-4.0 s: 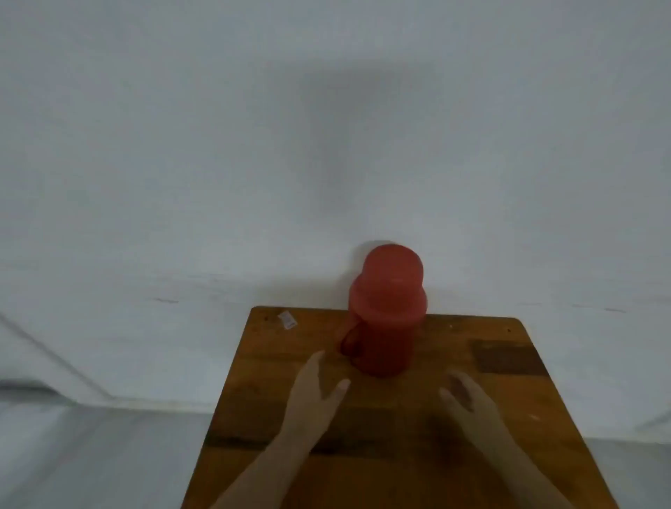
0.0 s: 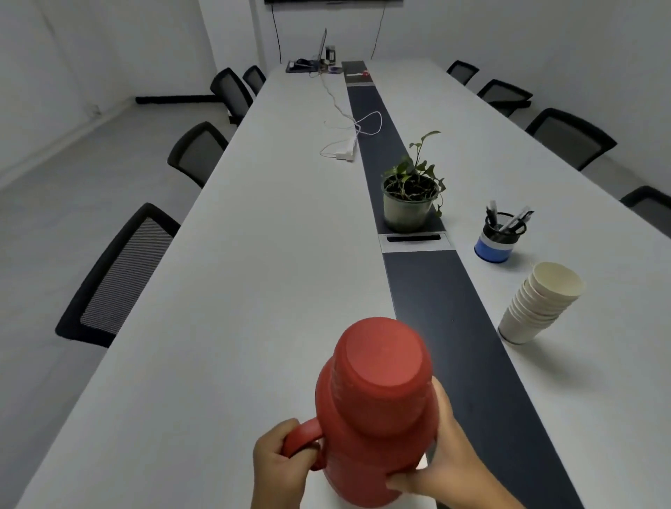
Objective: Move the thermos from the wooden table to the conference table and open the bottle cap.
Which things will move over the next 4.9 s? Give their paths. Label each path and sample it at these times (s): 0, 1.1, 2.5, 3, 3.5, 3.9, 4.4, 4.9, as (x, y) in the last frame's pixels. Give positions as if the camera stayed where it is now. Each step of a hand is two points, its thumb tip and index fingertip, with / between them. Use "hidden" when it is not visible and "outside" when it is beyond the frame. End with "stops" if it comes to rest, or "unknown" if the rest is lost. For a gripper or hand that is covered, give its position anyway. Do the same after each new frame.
red thermos: (374, 436) (357, 303) (357, 313) stops
red cup-shaped thermos cap: (382, 369) (359, 264) (359, 270) (353, 273) (355, 270) (356, 273) (360, 272) (398, 227)
left hand: (314, 458)/(318, 458) (324, 312)/(327, 308) (325, 306)/(322, 314) (325, 307)/(320, 317) (325, 306)/(319, 317) (325, 306)/(319, 317) (323, 307)/(321, 316) (321, 310)/(324, 317)
right hand: (381, 488)/(393, 362) (374, 285)/(379, 258) (334, 282)/(338, 245) (360, 290)/(322, 262) (361, 284)/(328, 252) (357, 290)/(322, 258) (332, 282)/(341, 239) (395, 246)/(394, 200)

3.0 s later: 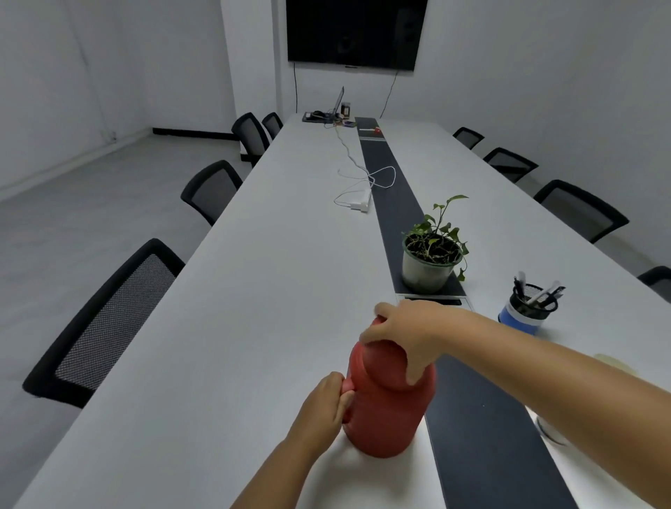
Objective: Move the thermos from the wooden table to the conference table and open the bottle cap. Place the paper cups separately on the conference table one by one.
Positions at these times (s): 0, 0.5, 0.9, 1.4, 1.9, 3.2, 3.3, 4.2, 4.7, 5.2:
red cup-shaped thermos cap: (392, 355) (394, 351) (394, 355) (395, 351) (449, 308) (442, 369) stops
white thermos stopper: hidden hidden hidden hidden (400, 342) (400, 342) (400, 342) (410, 332) (459, 424) (447, 418)
left hand: (350, 386)/(346, 401) (350, 385)/(344, 401) (350, 386)/(344, 400) (347, 386)/(344, 398) (344, 389)/(348, 400) (342, 392)/(353, 395) (348, 397)/(359, 400) (343, 395)/(343, 395) (351, 392)/(340, 396) (336, 395)/(347, 398)
right hand: (399, 375)/(354, 334) (402, 371)/(362, 324) (397, 376)/(354, 331) (367, 363)/(374, 308) (451, 332)/(447, 276) (444, 400)/(457, 391) (455, 397)/(462, 388) (412, 316)/(413, 318) (447, 438)/(461, 415) (436, 436)/(459, 418)

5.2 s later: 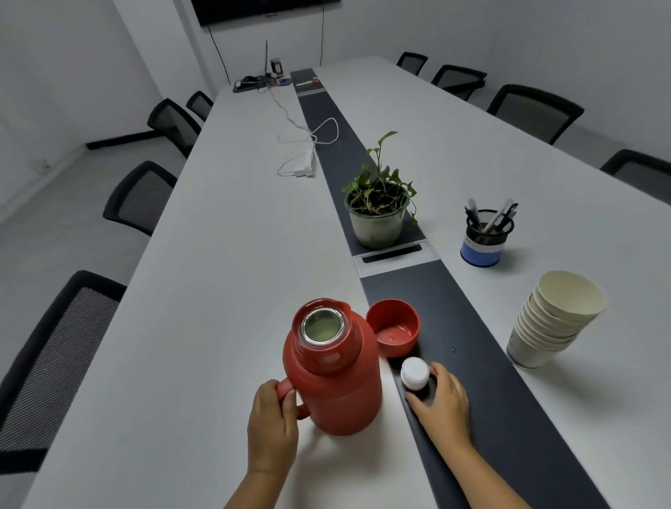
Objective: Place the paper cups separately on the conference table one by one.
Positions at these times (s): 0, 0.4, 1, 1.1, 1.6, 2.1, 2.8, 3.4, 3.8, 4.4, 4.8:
stack of paper cups: (548, 325) (548, 325) (548, 325) (555, 324) (606, 378) (612, 446) (575, 450) (515, 415) (503, 418) (540, 409) (540, 409)
white paper cup: hidden hidden (565, 295) (575, 292) (623, 338) (647, 406) outside outside outside outside outside
left hand: (284, 391)/(290, 394) (329, 427)/(313, 395) (559, 356)/(500, 312) (564, 352)/(510, 307) (619, 423)/(587, 370) (648, 500)/(602, 432) outside/(575, 440) (578, 450)/(526, 404) (559, 478)/(507, 426) outside outside
right hand: (406, 395)/(427, 370) (549, 415)/(553, 395) (582, 316)/(576, 302) (589, 315)/(588, 303) (629, 363)/(659, 361) outside outside outside outside outside outside

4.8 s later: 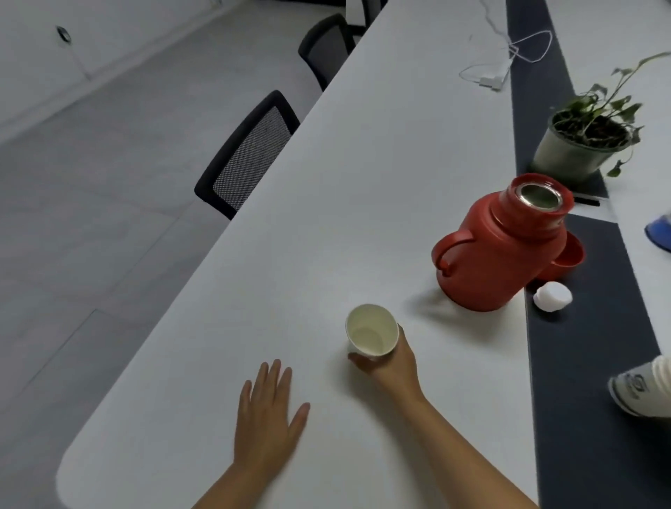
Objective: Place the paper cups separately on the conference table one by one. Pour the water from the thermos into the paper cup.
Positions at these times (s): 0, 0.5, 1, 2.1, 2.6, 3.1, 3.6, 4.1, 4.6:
red thermos: (503, 247) (503, 247) (503, 247) (467, 308) (462, 316) (398, 366) (376, 380) (366, 372) (361, 364)
white paper cup: (372, 333) (287, 311) (273, 309) stops
left hand: (302, 387)/(288, 398) (228, 359)/(217, 361) (231, 366)/(222, 357) (457, 337)/(420, 268) (453, 337)/(451, 258) (386, 405)/(354, 327) (354, 400)/(320, 345) (312, 394)/(314, 343) (297, 382)/(309, 342)
right hand: (347, 355)/(375, 322) (268, 338)/(286, 302) (352, 317)/(382, 288) (513, 348)/(522, 354) (506, 351)/(517, 354) (433, 357)/(440, 359) (393, 355)/(394, 359) (366, 333)/(370, 337) (352, 320)/(358, 324)

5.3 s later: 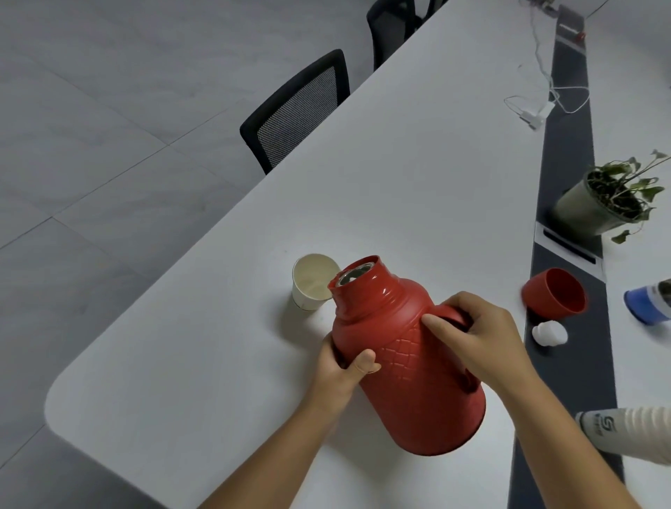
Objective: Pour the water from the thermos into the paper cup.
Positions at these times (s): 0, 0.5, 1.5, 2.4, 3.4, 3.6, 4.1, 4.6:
red thermos: (404, 360) (404, 359) (407, 362) (406, 358) (425, 307) (440, 279) (454, 246) (455, 246)
left hand: (389, 370)/(366, 331) (387, 371)/(363, 329) (388, 372)/(367, 334) (388, 365)/(365, 328) (432, 328)/(417, 265) (454, 295)/(444, 236) (471, 266)/(462, 213) (471, 337)/(483, 310)
right hand: (419, 314)/(433, 321) (419, 314)/(432, 321) (419, 314)/(434, 321) (422, 312)/(435, 319) (470, 313)/(488, 326) (480, 293)/(497, 301) (484, 267)/(500, 269) (598, 389)/(600, 382)

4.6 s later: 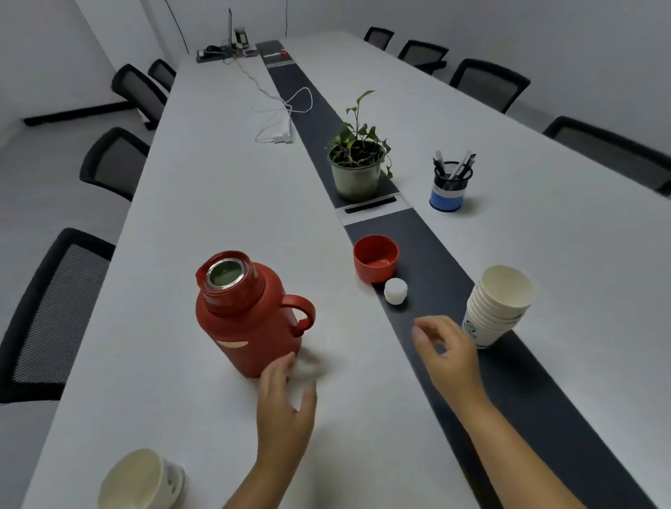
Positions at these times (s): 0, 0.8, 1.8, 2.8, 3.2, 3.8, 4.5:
stack of paper cups: (495, 307) (508, 299) (466, 297) stops
white paper cup: hidden (544, 266) (605, 333) outside outside outside outside
left hand: (307, 385)/(296, 356) (541, 318)/(514, 287) (463, 338)/(428, 312) outside outside outside (204, 365)/(171, 332)
right hand: (413, 332)/(409, 327) (537, 297)/(530, 286) (561, 379)/(572, 317) outside/(187, 493) outside outside (289, 338)/(303, 306)

